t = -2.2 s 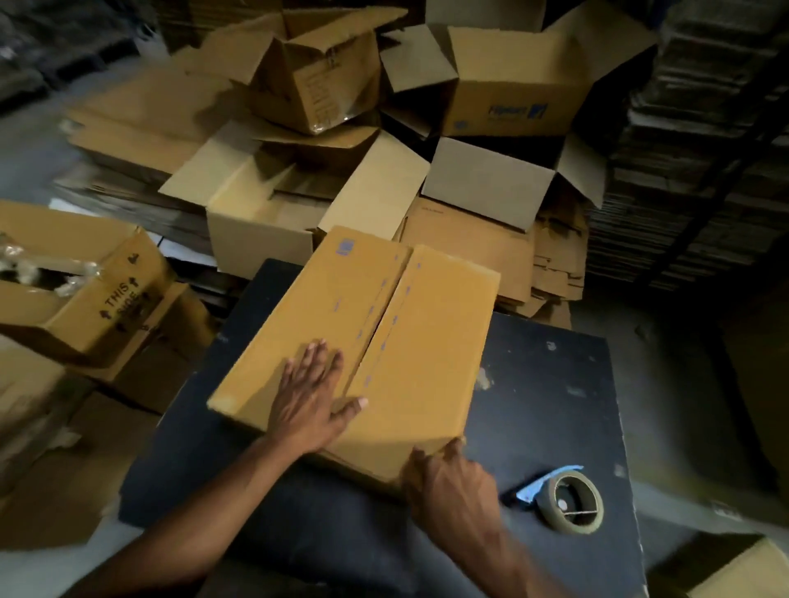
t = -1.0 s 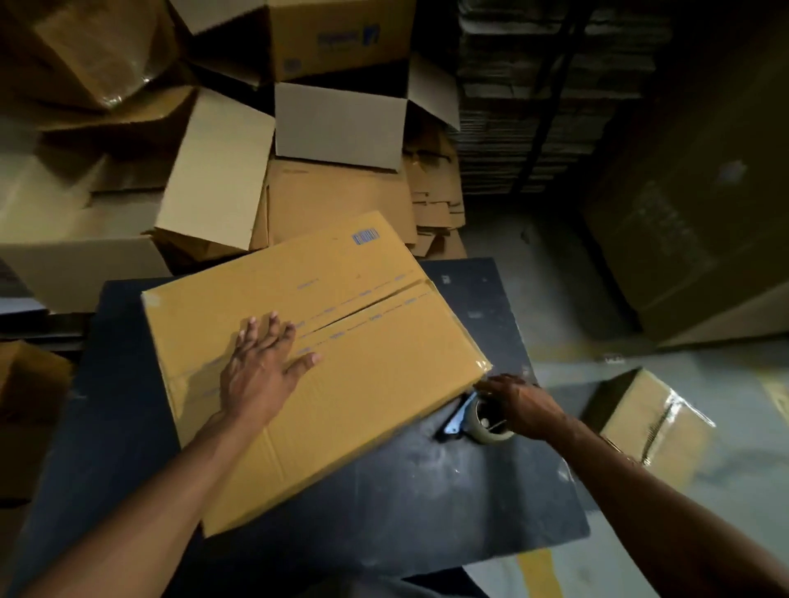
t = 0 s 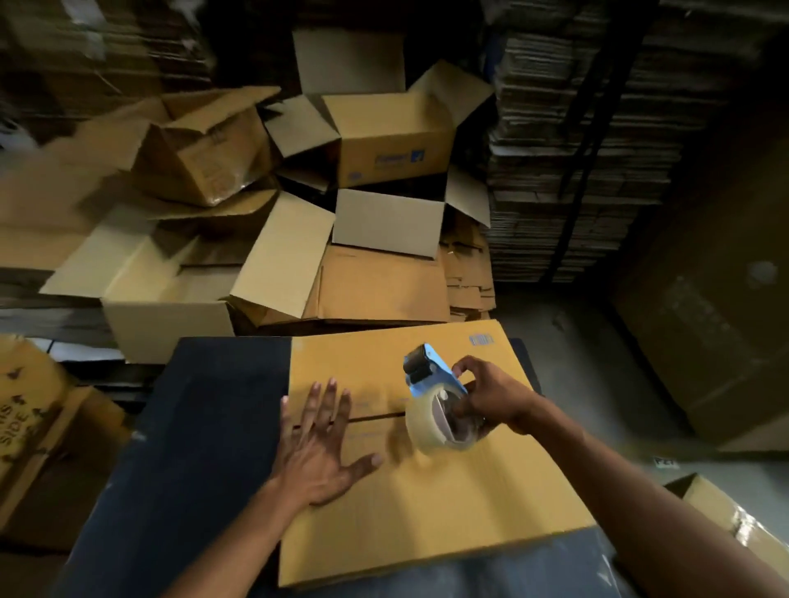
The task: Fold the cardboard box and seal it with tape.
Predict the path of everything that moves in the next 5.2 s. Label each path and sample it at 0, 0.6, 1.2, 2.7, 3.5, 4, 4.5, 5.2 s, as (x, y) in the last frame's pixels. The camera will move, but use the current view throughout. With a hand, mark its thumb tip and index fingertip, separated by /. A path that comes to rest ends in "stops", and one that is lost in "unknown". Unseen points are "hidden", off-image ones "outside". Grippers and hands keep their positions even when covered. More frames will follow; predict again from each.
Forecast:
yellow-brown cardboard box with barcode: (413, 462) (421, 445) (417, 444) (417, 444) (402, 444) (425, 438) (428, 445) (431, 443)
blue tape dispenser with clear tape roll: (435, 401) (393, 380) (354, 396) (321, 417) (316, 423) (334, 411) (389, 405) (414, 411)
left hand: (379, 456)/(345, 389) (351, 458)/(324, 401) (308, 372)/(332, 383) (267, 439)/(252, 436) (268, 431)/(255, 419) (330, 464)/(302, 414) (337, 464)/(308, 410) (344, 463)/(317, 411)
right hand: (452, 413)/(452, 380) (403, 402)/(402, 374) (371, 410)/(372, 371) (347, 419)/(339, 392) (338, 431)/(329, 394) (368, 422)/(321, 393) (421, 418)/(374, 380) (437, 422)/(400, 391)

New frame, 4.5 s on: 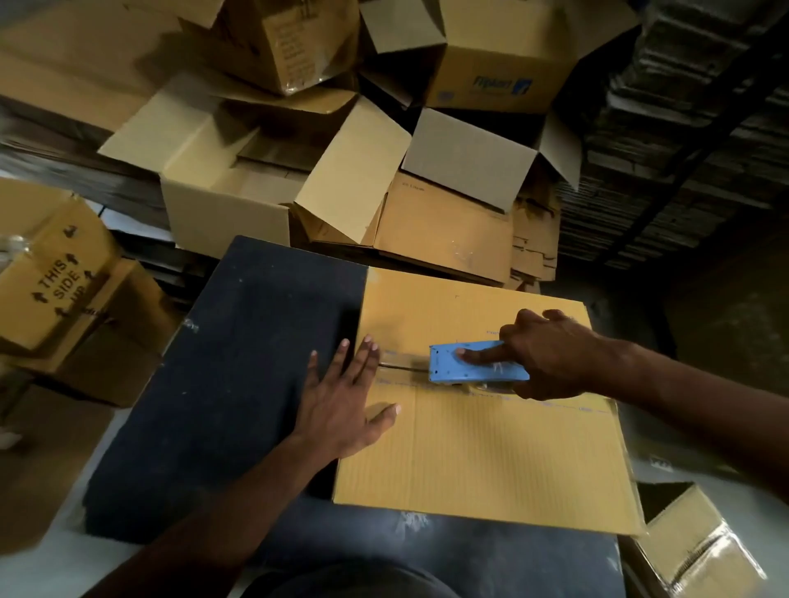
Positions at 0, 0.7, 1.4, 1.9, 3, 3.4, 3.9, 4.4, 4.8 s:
yellow-brown cardboard box with barcode: (478, 407) (482, 406) (456, 417) (455, 409) (442, 400) (446, 402) (438, 400) (421, 394) (427, 398)
blue tape dispenser with clear tape roll: (475, 366) (492, 377) (434, 380) (542, 419) (541, 414) (544, 414) (611, 437) (623, 439) (692, 466)
left hand: (397, 406)/(373, 345) (404, 407)/(382, 349) (401, 414)/(389, 345) (404, 426)/(392, 354) (516, 457)/(481, 381) (512, 457)/(470, 374) (529, 472)/(491, 391) (590, 480)/(537, 408) (585, 471)/(539, 402)
right hand: (500, 386)/(458, 336) (510, 393)/(475, 352) (449, 392)/(432, 366) (553, 429)/(525, 389) (553, 420)/(530, 385) (551, 420)/(533, 389) (621, 443)/(611, 419) (636, 452)/(610, 421) (702, 484)/(662, 443)

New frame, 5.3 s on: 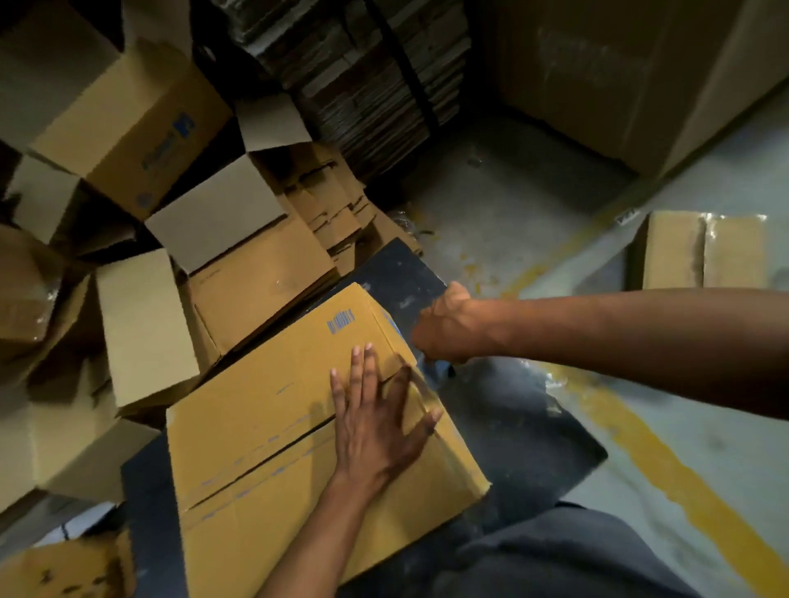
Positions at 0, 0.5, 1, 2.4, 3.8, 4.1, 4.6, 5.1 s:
yellow-brown cardboard box with barcode: (308, 450) (331, 434) (338, 434) (320, 459) (222, 516) (161, 545) (156, 550) (152, 556)
blue tape dispenser with clear tape roll: (438, 364) (506, 377) (485, 381) (491, 385) stops
left hand: (434, 408)/(406, 367) (439, 408)/(411, 367) (452, 400)/(422, 378) (373, 353)/(360, 325) (224, 465)/(204, 431) (129, 580)/(121, 561) unknown
right hand: (445, 356)/(437, 346) (511, 368)/(480, 358) (490, 378)/(486, 353) (415, 435)/(403, 403) (276, 492)/(300, 428) (170, 574)/(164, 553) unknown

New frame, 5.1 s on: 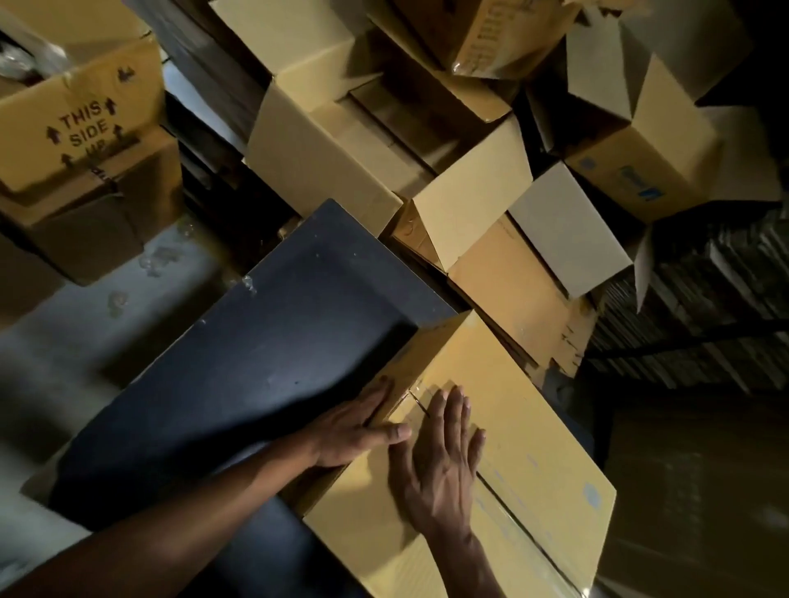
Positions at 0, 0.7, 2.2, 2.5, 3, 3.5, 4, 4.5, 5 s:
yellow-brown cardboard box with barcode: (466, 475) (454, 488) (462, 426) (465, 430) (489, 459) (497, 455) stops
left hand: (411, 429)/(401, 373) outside/(523, 567) outside/(527, 544) outside/(530, 548) outside outside outside (330, 589)/(319, 582) (322, 580)/(312, 570)
right hand: (406, 426)/(444, 390) (592, 490)/(612, 464) outside outside outside outside outside outside outside

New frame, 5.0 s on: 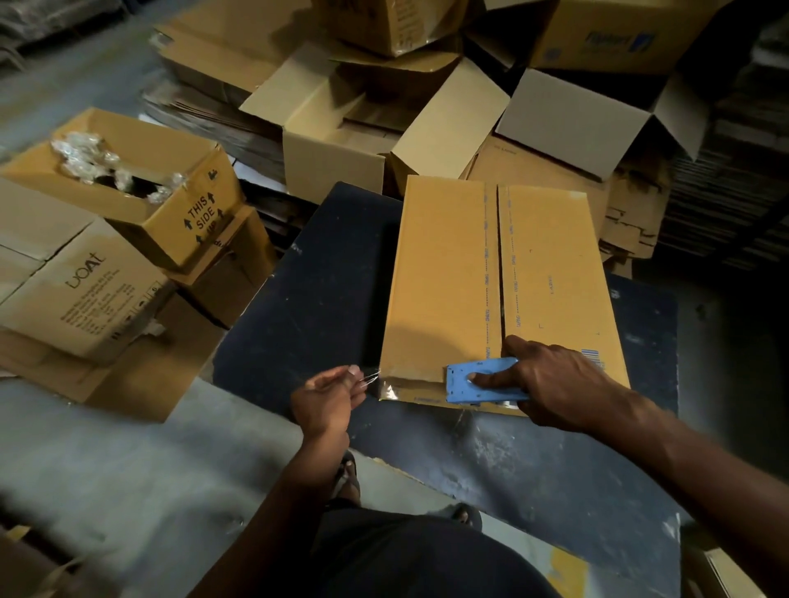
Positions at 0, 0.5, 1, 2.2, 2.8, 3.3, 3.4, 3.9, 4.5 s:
yellow-brown cardboard box with barcode: (499, 290) (499, 290) (499, 290) (498, 300) (497, 301) (497, 302) (500, 304) (531, 302) (549, 305)
blue tape dispenser with clear tape roll: (486, 383) (480, 384) (481, 384) (618, 410) (663, 416) (741, 432) (719, 432) (688, 431) (691, 457)
left hand: (355, 371)/(349, 369) (374, 376)/(368, 375) (353, 378)/(349, 369) (447, 405)/(441, 366) (510, 401)/(544, 382) (505, 404)/(543, 380) (529, 417)/(542, 383) (664, 451)/(641, 404) (671, 458)/(624, 416)
right hand: (509, 388)/(463, 364) (502, 387)/(458, 363) (506, 390)/(459, 369) (655, 420)/(594, 392) (692, 425)/(639, 397) (773, 448)/(721, 411) (746, 446)/(701, 410) (695, 436)/(669, 410) (719, 454)/(674, 427)

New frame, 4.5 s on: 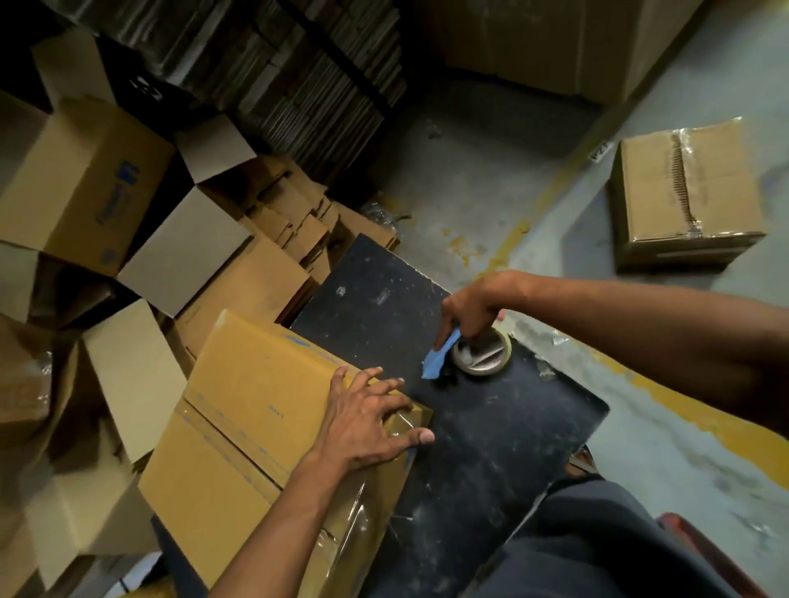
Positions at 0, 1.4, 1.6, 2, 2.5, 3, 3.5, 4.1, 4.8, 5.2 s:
yellow-brown cardboard box with barcode: (271, 456) (264, 488) (269, 475) (271, 467) (275, 467) (275, 474) (268, 489) (258, 507) (256, 506) (251, 511)
left hand: (432, 432)/(413, 404) (386, 391)/(390, 398) (385, 390)/(390, 397) (385, 391)/(391, 397) (385, 391)/(388, 402) (382, 389)/(390, 394) (335, 404)/(350, 387) (288, 541)/(295, 508) outside/(290, 584) outside/(287, 587)
right hand: (473, 323)/(444, 343) (401, 488)/(408, 426) (409, 459)/(420, 402) (411, 451)/(414, 417) (408, 415)/(407, 403) (399, 451)/(412, 398) (390, 465)/(408, 377) (348, 495)/(358, 400) (308, 597)/(286, 529) outside/(271, 566)

